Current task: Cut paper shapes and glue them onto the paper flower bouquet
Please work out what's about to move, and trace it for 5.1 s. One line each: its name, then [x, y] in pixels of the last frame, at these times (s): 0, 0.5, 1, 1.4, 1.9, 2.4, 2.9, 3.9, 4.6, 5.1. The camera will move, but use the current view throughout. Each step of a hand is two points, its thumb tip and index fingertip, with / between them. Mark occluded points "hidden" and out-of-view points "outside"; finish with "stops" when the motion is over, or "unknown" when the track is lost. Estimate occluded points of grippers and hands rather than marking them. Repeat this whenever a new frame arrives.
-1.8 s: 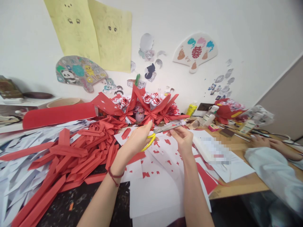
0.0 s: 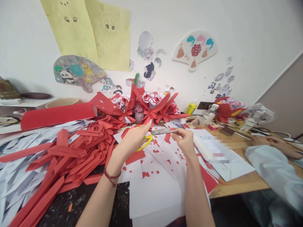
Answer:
small red paper piece: [169, 136] [168, 136] [168, 136] [168, 130] [172, 130] [172, 131] [173, 124] stops
left hand: [147, 136]/[150, 131] [146, 135]/[147, 133] [146, 135]/[146, 133] [149, 136]/[149, 132] [151, 136]/[149, 133] [157, 136]/[152, 133] [158, 136]/[152, 132] [154, 137]/[154, 131] stops
right hand: [171, 133]/[169, 133] [171, 134]/[169, 133] [170, 133]/[169, 133] [167, 132]/[168, 131] [175, 128]/[172, 131] stops

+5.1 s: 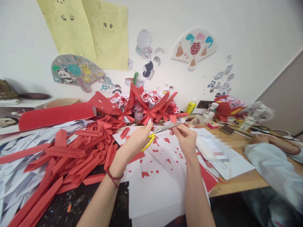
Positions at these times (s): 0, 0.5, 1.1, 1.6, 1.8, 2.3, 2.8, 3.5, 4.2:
left hand: [155, 137]/[153, 133] [157, 136]/[152, 134] [162, 137]/[154, 134] [161, 137]/[155, 134] stops

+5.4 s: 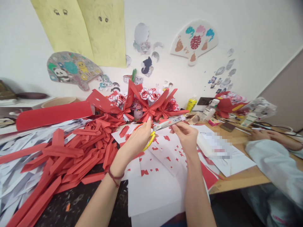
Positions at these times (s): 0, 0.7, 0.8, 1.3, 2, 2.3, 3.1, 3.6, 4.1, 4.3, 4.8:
yellow-handled scissors: [155, 129] [154, 129] [154, 129] [151, 127] [143, 121] [143, 121] [144, 123] stops
small red paper piece: [170, 128] [172, 128] [171, 128] [165, 131] [152, 143] [152, 141] [153, 141] [153, 143] hidden hidden hidden
left hand: [151, 134]/[152, 126] [152, 134]/[152, 129] [152, 134]/[151, 130] [148, 131]/[145, 129] [139, 125]/[138, 124] stops
right hand: [173, 125]/[172, 128] [173, 125]/[172, 126] [173, 125]/[172, 125] [164, 131]/[161, 130] [155, 145]/[152, 146] [155, 144]/[154, 146] [155, 145]/[153, 147] [154, 146]/[152, 146] [154, 142]/[153, 144] [155, 143]/[154, 143] [155, 144]/[156, 146]

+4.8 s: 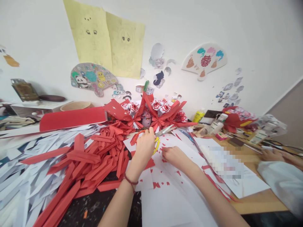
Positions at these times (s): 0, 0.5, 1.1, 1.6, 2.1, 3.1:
yellow-handled scissors: [158, 135] [157, 136] [157, 134] [157, 136] [157, 135] [156, 125]
left hand: [152, 137]/[152, 135] [151, 137]/[152, 135] [152, 137]/[151, 135] [152, 138]/[152, 135] [153, 137]/[151, 135] [155, 128]/[153, 125]
right hand: [166, 155]/[166, 157] [166, 155]/[165, 157] [179, 154]/[178, 156] [188, 160]/[186, 162] [189, 155]/[186, 155] [180, 181]/[174, 181]

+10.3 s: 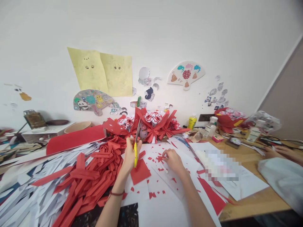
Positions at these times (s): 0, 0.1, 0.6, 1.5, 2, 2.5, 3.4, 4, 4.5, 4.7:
yellow-handled scissors: [136, 143] [137, 143] [142, 146] [146, 148] [150, 154] [151, 155] [153, 154] [154, 154] [154, 154] [148, 150]
small red paper strip: [162, 158] [163, 158] [165, 151] [160, 148] [164, 145] [162, 147] [163, 145] [164, 146] [162, 150] [161, 151]
left hand: [141, 141]/[137, 141] [142, 142]/[137, 142] [147, 146]/[141, 145] [152, 150]/[145, 149] [155, 158]/[149, 152] [155, 158]/[150, 153] [158, 157]/[150, 155] [159, 157]/[151, 156] [159, 155]/[151, 157] [155, 150]/[149, 152]
right hand: [165, 157]/[163, 156] [164, 158]/[164, 157] [165, 150]/[167, 151] [161, 151]/[159, 153] [166, 148]/[164, 146] [164, 150]/[161, 148] [163, 150]/[161, 150] [162, 150]/[160, 150] [161, 151]/[159, 152] [159, 153]/[158, 155]

